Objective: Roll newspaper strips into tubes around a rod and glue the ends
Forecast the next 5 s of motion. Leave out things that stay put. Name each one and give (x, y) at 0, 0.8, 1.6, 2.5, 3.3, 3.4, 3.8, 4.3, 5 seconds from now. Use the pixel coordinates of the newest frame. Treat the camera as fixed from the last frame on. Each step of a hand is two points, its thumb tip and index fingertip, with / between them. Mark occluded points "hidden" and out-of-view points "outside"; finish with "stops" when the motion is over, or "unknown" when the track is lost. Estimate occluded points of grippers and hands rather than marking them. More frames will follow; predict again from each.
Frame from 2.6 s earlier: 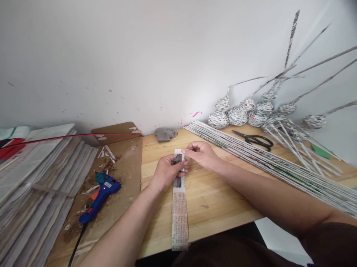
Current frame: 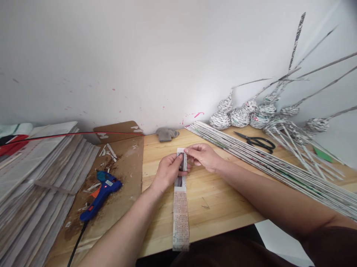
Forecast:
left hand: (187, 154)/(190, 159) (188, 156)/(192, 160) (186, 156)/(189, 159) (186, 156)/(189, 159) (188, 156)/(190, 161) (187, 156)/(190, 161) (189, 157)/(191, 161) (188, 157)/(190, 161) (172, 147)/(175, 150)
right hand: (184, 150)/(186, 156) (183, 150)/(187, 155) (184, 152)/(185, 157) (184, 150)/(186, 156) (185, 150)/(185, 157) (184, 152)/(184, 158) (183, 152)/(185, 155) (187, 147)/(183, 150) (166, 137)/(168, 136)

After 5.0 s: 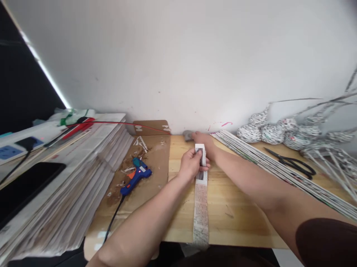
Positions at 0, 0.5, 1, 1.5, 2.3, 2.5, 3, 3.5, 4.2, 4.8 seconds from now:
newspaper strip: (201, 193) (201, 196) (199, 195) (200, 197) (201, 197) (201, 197) (202, 196) (202, 196) (203, 197) (201, 200)
left hand: (201, 150)/(204, 153) (202, 151)/(206, 154) (207, 154)/(207, 157) (212, 159)/(211, 162) (214, 159)/(212, 163) (214, 160)/(212, 164) (214, 159)/(212, 163) (212, 158)/(212, 163) (214, 160)/(213, 165) (210, 160)/(209, 163)
right hand: (192, 140)/(193, 139) (204, 140)/(201, 149) (213, 153)/(206, 151) (210, 158)/(207, 159) (212, 156)/(210, 161) (212, 155)/(213, 162) (213, 156)/(210, 160) (213, 157)/(212, 161) (211, 155)/(214, 160) (234, 186)/(218, 196)

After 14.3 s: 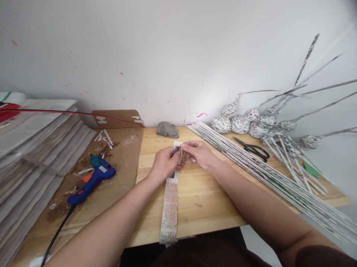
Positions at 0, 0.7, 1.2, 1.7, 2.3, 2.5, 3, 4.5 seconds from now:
right hand: (181, 146)/(180, 149) (182, 146)/(183, 151) (180, 145)/(184, 151) (180, 144)/(187, 151) (180, 145)/(187, 150) (181, 144)/(186, 149) (180, 147)/(179, 152) (180, 146)/(185, 152)

